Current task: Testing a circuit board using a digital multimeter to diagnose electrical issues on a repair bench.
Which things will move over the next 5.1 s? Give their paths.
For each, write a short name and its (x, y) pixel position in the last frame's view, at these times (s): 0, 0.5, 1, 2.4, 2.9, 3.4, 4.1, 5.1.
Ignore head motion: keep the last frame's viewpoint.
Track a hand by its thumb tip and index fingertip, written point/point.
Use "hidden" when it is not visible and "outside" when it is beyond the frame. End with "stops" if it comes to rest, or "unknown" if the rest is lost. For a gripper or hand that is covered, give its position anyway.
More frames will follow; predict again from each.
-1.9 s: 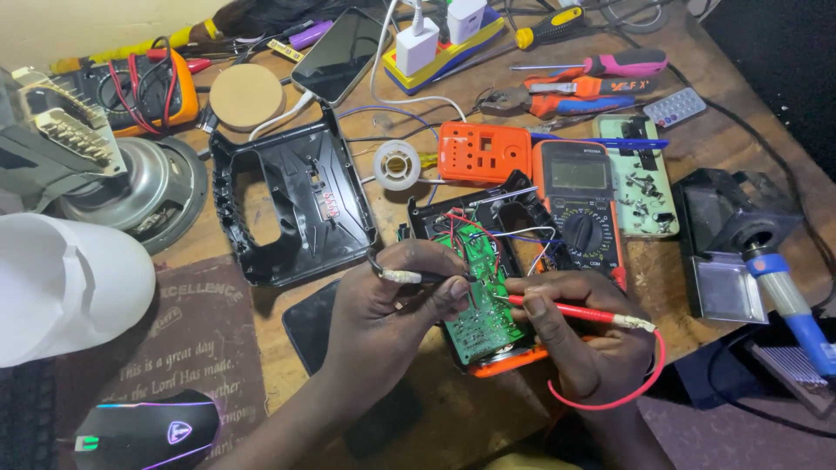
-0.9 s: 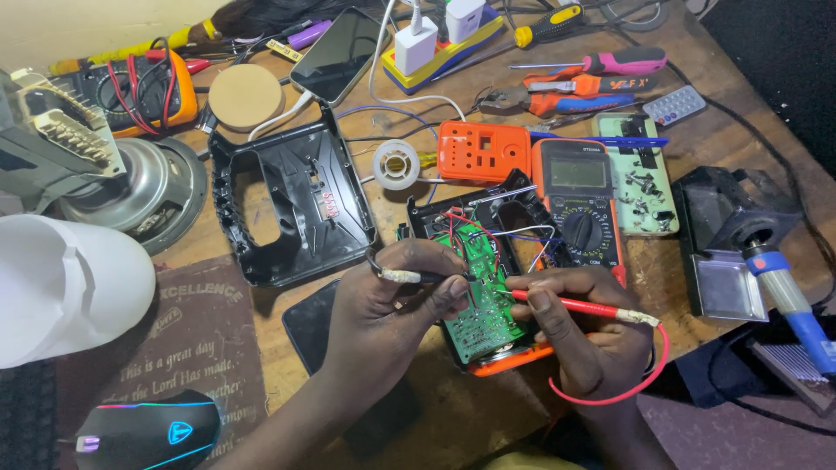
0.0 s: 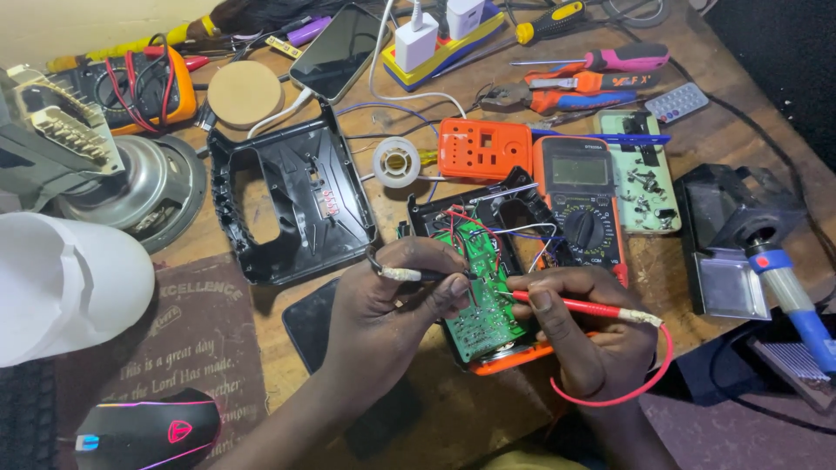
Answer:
right hand: (541, 286)/(528, 292) (538, 288)/(526, 289) (527, 293)/(520, 292) (543, 295)/(535, 302) stops

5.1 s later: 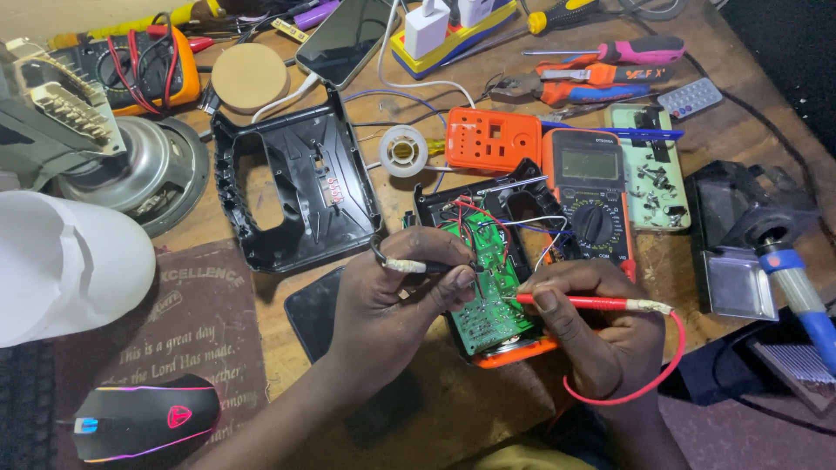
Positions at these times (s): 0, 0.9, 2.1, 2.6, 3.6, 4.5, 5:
red multimeter probe: (592, 302) (592, 301) (591, 294) (577, 299) (628, 258) (598, 278) (603, 274)
black multimeter probe: (431, 268) (431, 267) (430, 268) (433, 266) (411, 260) (411, 259) (411, 252)
left hand: (467, 274)/(466, 272) (467, 274)/(466, 272) (467, 276)/(466, 273) (470, 275)/(470, 277) (431, 263)/(436, 270) (430, 259)/(426, 283) (427, 256)/(419, 280)
right hand: (546, 291)/(543, 299) (547, 290)/(536, 294) (552, 278)/(545, 281) (528, 288)/(526, 282) (632, 301)/(607, 213) (608, 255)/(588, 231) (618, 253)/(596, 225)

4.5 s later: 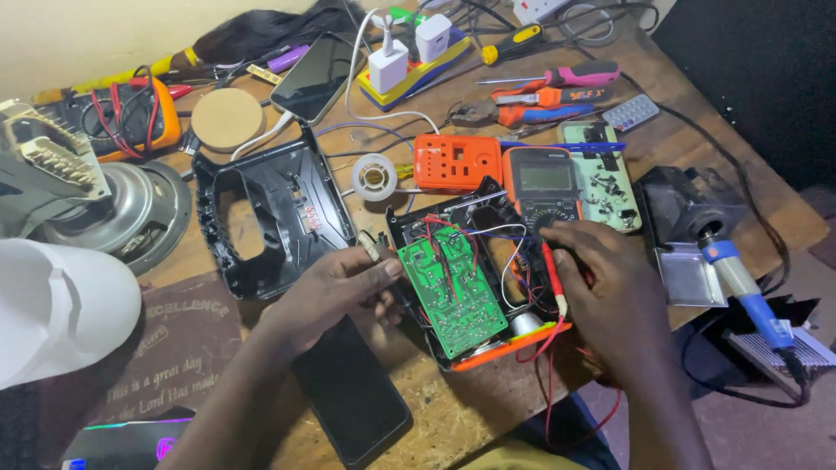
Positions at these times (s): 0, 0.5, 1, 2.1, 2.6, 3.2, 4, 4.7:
red multimeter probe: (553, 274) (558, 270) (558, 270) (570, 257) (545, 283) (540, 276) (546, 286) (545, 293)
black multimeter probe: (384, 272) (384, 265) (384, 266) (381, 261) (365, 259) (417, 297) (411, 307) (411, 304)
left hand: (400, 270)/(400, 292) (399, 267)/(393, 291) (402, 266)/(400, 293) (396, 264)/(388, 288) (369, 251)/(394, 269) (455, 297)/(453, 294) (447, 298)/(448, 301) (445, 297)/(446, 296)
right hand: (562, 253)/(543, 233) (570, 251)/(550, 228) (765, 263)/(733, 287) (575, 276)/(553, 236) (563, 293)/(534, 286) (513, 283)/(497, 282) (514, 290)/(512, 284) (511, 293)/(510, 289)

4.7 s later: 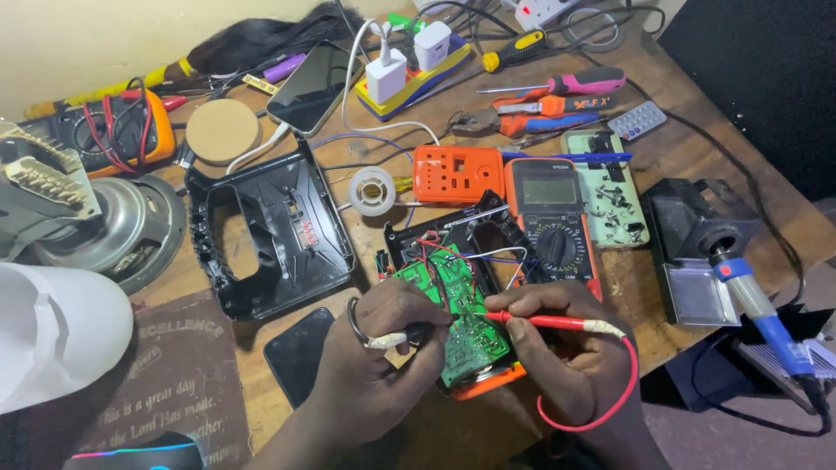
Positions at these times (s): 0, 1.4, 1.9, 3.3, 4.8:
red multimeter probe: (553, 321) (524, 306) (526, 305) (532, 308) (545, 306)
right hand: (516, 319)/(515, 314) (487, 301)/(494, 317) (488, 303)/(495, 309) (490, 303)/(491, 306) (511, 301)/(498, 313)

